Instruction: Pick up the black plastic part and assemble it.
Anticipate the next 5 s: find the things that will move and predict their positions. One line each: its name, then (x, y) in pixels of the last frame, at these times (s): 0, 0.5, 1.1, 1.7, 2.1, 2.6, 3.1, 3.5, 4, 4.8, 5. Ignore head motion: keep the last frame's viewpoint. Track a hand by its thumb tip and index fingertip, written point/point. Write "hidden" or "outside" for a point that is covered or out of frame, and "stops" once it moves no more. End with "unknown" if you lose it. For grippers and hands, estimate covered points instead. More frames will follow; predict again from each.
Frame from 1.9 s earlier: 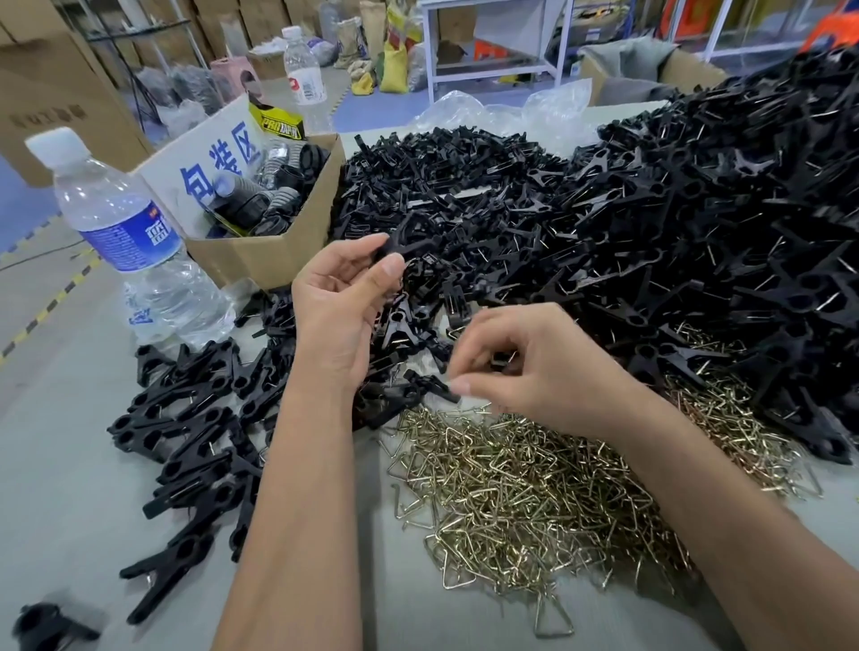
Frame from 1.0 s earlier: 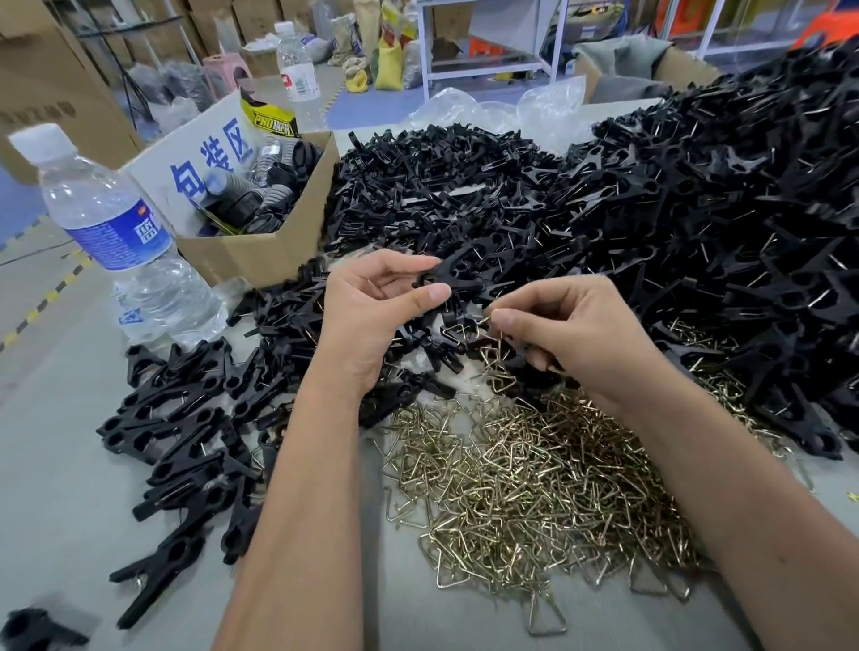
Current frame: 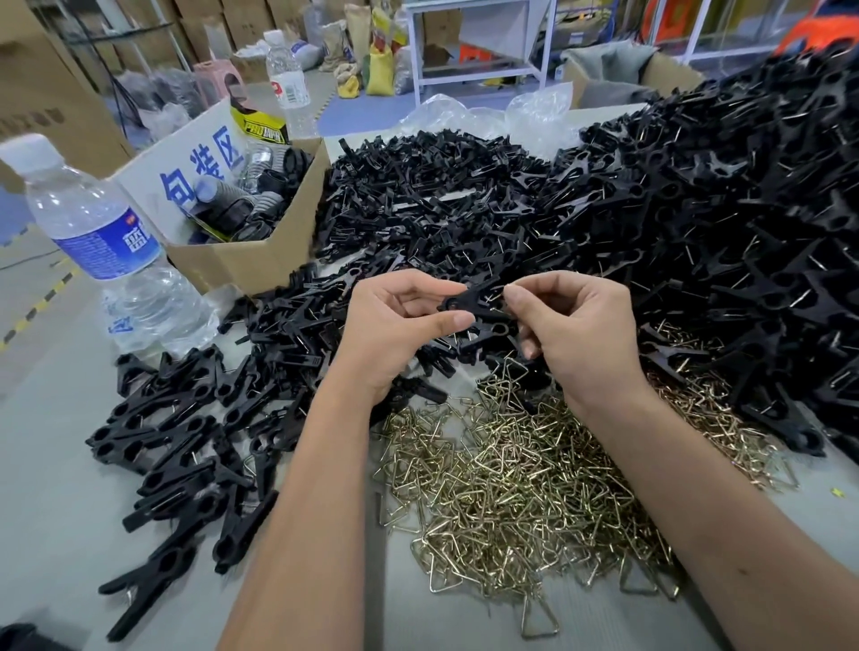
black plastic clamp: (479, 303) (489, 308) (496, 303) (510, 313) (536, 249) hidden hidden hidden hidden hidden hidden
left hand: (472, 324)/(462, 293) (486, 327)/(476, 295) (488, 326)/(482, 286) (498, 338)/(488, 302) (490, 270)/(473, 248) (364, 282)/(388, 262) (378, 296)/(379, 274) (377, 296)/(374, 291) (359, 271)/(369, 260) (408, 320)/(429, 301) (417, 324)/(418, 311)
right hand: (508, 290)/(507, 297) (507, 291)/(512, 299) (521, 290)/(490, 280) (527, 292)/(495, 292) (569, 236)/(537, 229) (492, 231)/(481, 227) (417, 308)/(392, 295) (430, 281)/(414, 284) (448, 226)/(435, 232) (489, 201)/(478, 192) (494, 193)/(479, 189)

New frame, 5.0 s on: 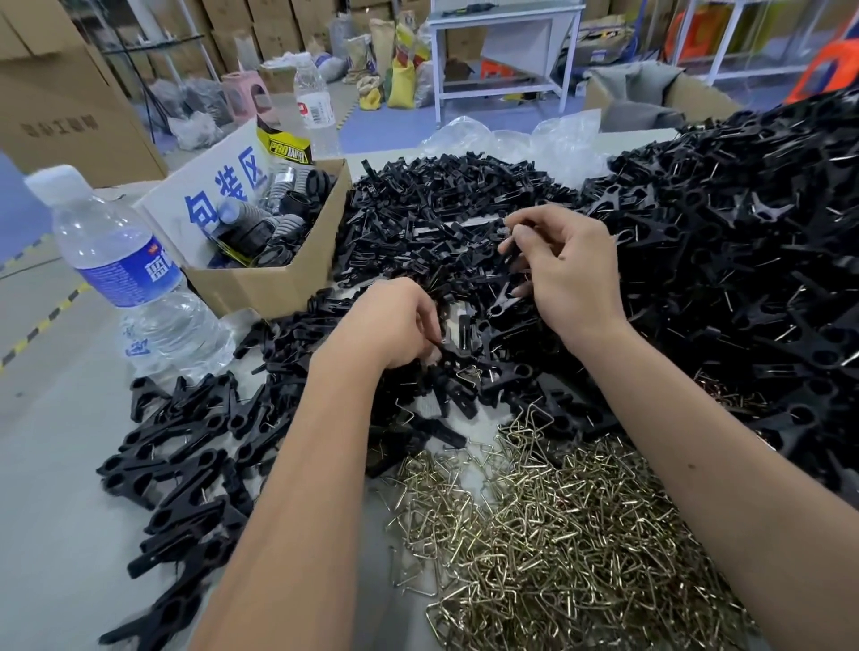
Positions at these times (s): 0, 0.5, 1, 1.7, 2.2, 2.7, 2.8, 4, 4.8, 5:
black plastic clamp half: (450, 349) (496, 350) (496, 342) (503, 335) (506, 341) (484, 326) (486, 328) (513, 356) (532, 364) (535, 363)
black plastic clamp half: (515, 251) (516, 314) (516, 330) (516, 327) (514, 339) (490, 319) (491, 321) (516, 347) (534, 354) (536, 351)
brass wire spring: hidden hidden hidden hidden hidden (530, 422) (528, 420) (528, 349) hidden hidden
left hand: (436, 358)/(438, 346) (492, 372)/(506, 329) (487, 342)/(496, 321) (493, 333)/(498, 312) (497, 341)/(499, 298) (474, 341)/(460, 316) (476, 342)/(466, 310) (502, 380)/(495, 340) stops
right hand: (523, 229)/(507, 225) (515, 329)/(510, 293) (526, 348)/(529, 319) (524, 348)/(528, 322) (524, 350)/(522, 331) (523, 423)/(528, 412) (522, 411)/(525, 405) (529, 336)/(541, 351) (570, 365)/(519, 344) (574, 361)/(524, 342)

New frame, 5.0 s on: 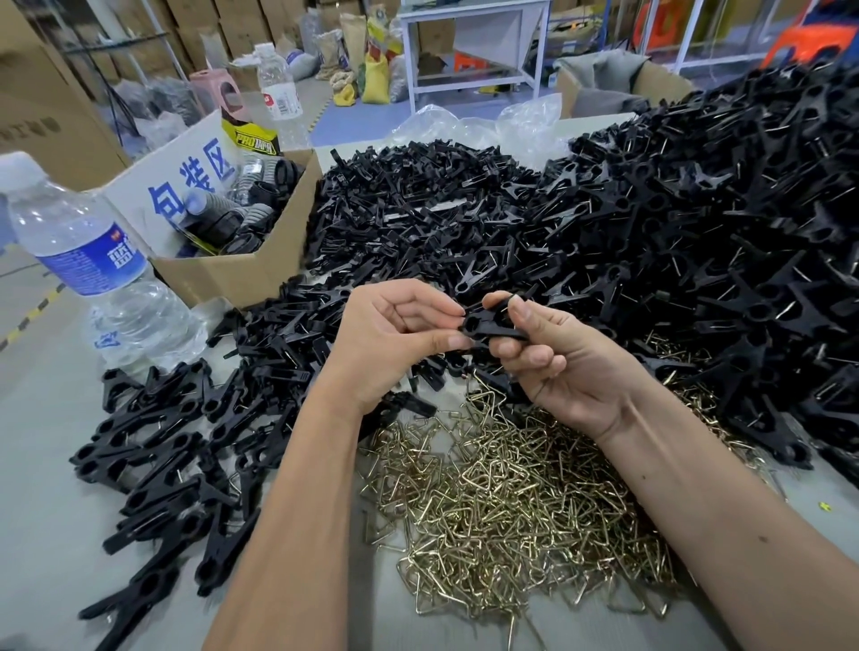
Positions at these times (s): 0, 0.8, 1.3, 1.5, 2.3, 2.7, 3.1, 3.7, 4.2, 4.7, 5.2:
black plastic clamp half: (491, 326) (576, 201) hidden hidden hidden hidden hidden hidden hidden hidden hidden
black plastic clamp half: (493, 315) (580, 195) hidden hidden hidden hidden hidden hidden hidden hidden hidden
black plastic clamp half: hidden hidden hidden hidden hidden (415, 244) (414, 307) (443, 291) (464, 333) (466, 328) (433, 293)
black plastic clamp half: hidden hidden hidden hidden (476, 230) (506, 193) (468, 268) (513, 295) (476, 322) (479, 318) (436, 285)
left hand: (467, 346)/(459, 314) (395, 310)/(400, 295) (412, 333)/(416, 317) (392, 290)/(416, 280) (427, 293)/(435, 280) (412, 245)/(412, 232) (410, 276)/(401, 287) (436, 309)/(441, 277) (462, 326)/(463, 318) (471, 354)/(472, 311) (429, 311)/(418, 282)
right hand: (521, 317)/(480, 307) (546, 213)/(566, 177) (439, 340)/(447, 295) (449, 333)/(448, 297) (480, 256)/(473, 231) (510, 207)/(503, 192) (481, 270)/(483, 264) (506, 300)/(509, 276) (474, 350)/(482, 333) (480, 336)/(495, 327) (456, 398)/(464, 393)

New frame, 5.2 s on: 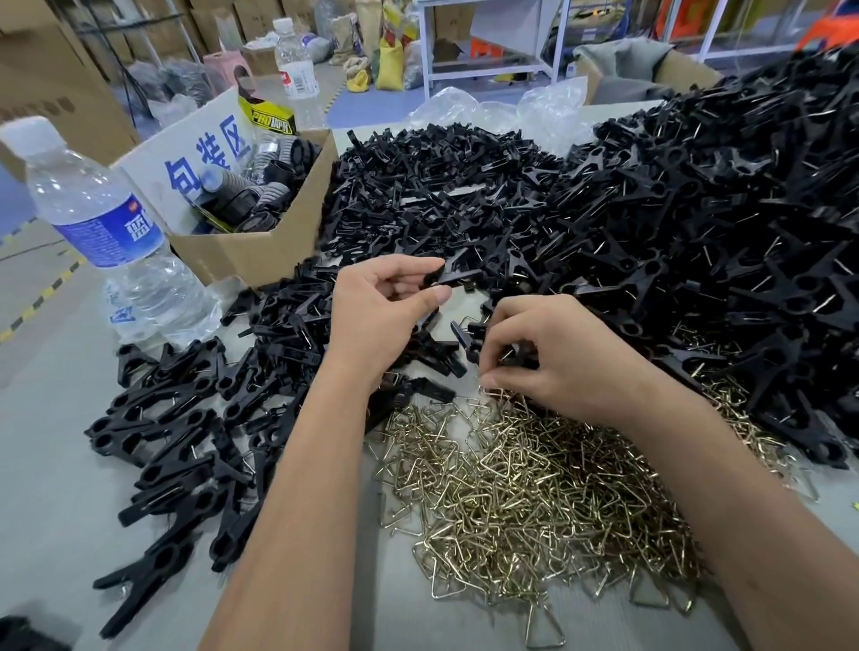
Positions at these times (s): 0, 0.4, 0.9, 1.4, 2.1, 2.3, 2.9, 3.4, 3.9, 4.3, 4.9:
black plastic clamp half: (454, 276) (455, 276) (462, 292) (482, 306) (495, 311) (512, 315) (524, 325) (616, 126) hidden hidden hidden
black plastic clamp half: (456, 268) (457, 267) (464, 283) (487, 294) (498, 300) (513, 302) (527, 312) (616, 126) hidden hidden hidden
brass wire spring: hidden hidden (488, 356) (516, 293) (509, 306) hidden hidden hidden hidden hidden hidden
black plastic clamp half: hidden hidden hidden hidden hidden hidden hidden hidden hidden (412, 227) (311, 228)
left hand: (448, 295)/(438, 264) (450, 293)/(441, 263) (452, 311)/(451, 277) (468, 332)/(471, 291) (487, 335)/(483, 294) (497, 343)/(490, 284) (492, 338)/(476, 304) (508, 302)/(485, 297) (464, 306)/(465, 286) (429, 230)/(412, 252) (320, 221)/(316, 221)
right hand: (475, 384)/(484, 379) (463, 391)/(475, 390) (479, 342)/(498, 362) (521, 290)/(518, 312) (507, 295)/(519, 319) (528, 293)/(491, 302) (544, 319)/(508, 303) (599, 164)/(630, 125) (482, 300)/(483, 280) (519, 345)/(522, 334) (366, 293)/(371, 274)

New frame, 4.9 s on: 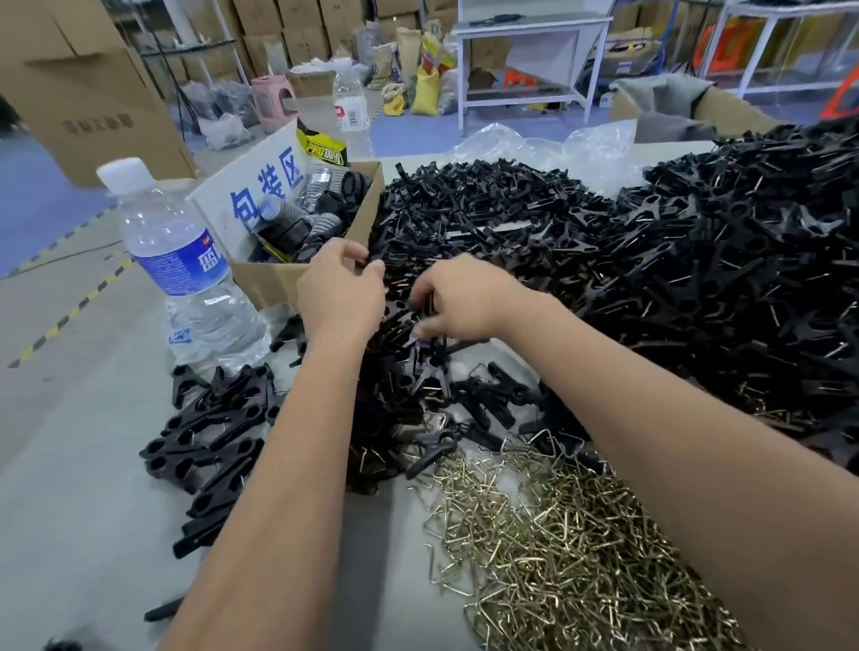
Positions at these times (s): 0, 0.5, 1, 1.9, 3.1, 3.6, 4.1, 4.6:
black plastic clamp half: (365, 263) hidden hidden (530, 365) (549, 339) (550, 340) (544, 340) (488, 299)
black plastic clamp half: hidden hidden hidden (549, 369) (562, 331) (562, 332) (554, 333) (493, 289)
left hand: (375, 257)/(370, 256) (352, 242)/(362, 254) (356, 256)/(356, 234) (519, 364)/(532, 349) (543, 353)/(533, 320) (545, 353)/(534, 319) (539, 350)/(531, 334) (477, 311)/(458, 285)
right hand: (414, 329)/(418, 310) (413, 338)/(451, 318) (400, 338)/(381, 334) (550, 384)/(549, 363) (584, 329)/(576, 360) (581, 330)/(575, 363) (564, 329)/(571, 368) (509, 288)/(513, 327)

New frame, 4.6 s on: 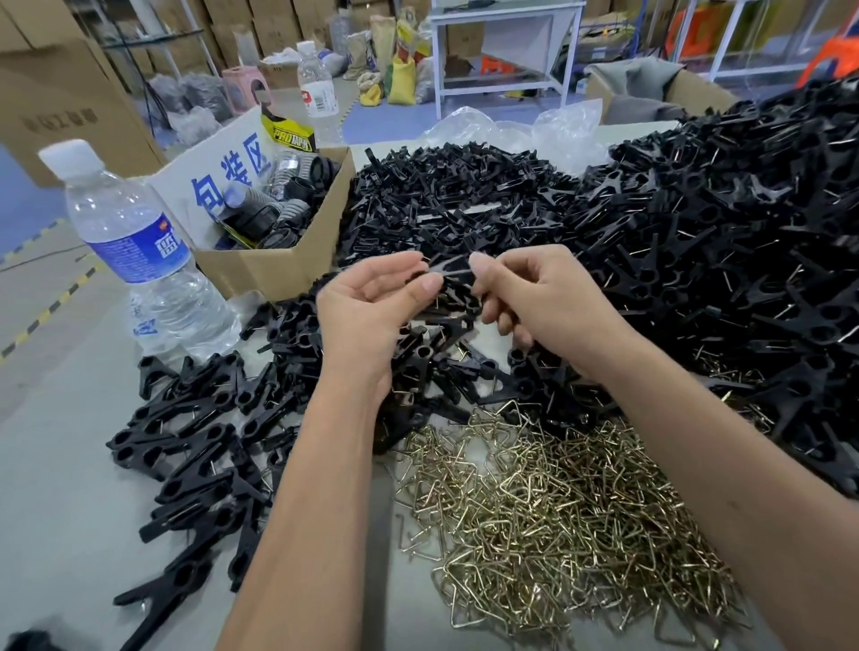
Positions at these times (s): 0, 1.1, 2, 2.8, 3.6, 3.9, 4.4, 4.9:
black plastic clamp half: (451, 274) (496, 293) (523, 329) (401, 253) (450, 273) (472, 291) (505, 314) (513, 316)
black plastic clamp half: (455, 264) (499, 282) (526, 318) (405, 241) (451, 262) (474, 279) (507, 302) (516, 305)
brass wire spring: hidden (535, 301) (547, 332) hidden hidden hidden hidden hidden
brass wire spring: hidden hidden hidden hidden (480, 372) (518, 312) (525, 310) (531, 316)
left hand: (440, 286)/(421, 262) (485, 306)/(472, 282) (513, 335)/(505, 302) (392, 269)/(379, 257) (437, 290)/(423, 275) (462, 309)/(438, 287) (494, 329)/(471, 302) (507, 333)/(480, 307)
right hand: (471, 262)/(478, 301) (545, 301)/(543, 298) (547, 324)/(570, 305) (445, 402)/(449, 397) (485, 372)/(485, 369) (528, 315)/(530, 314) (529, 311)/(530, 304) (537, 308)/(540, 309)

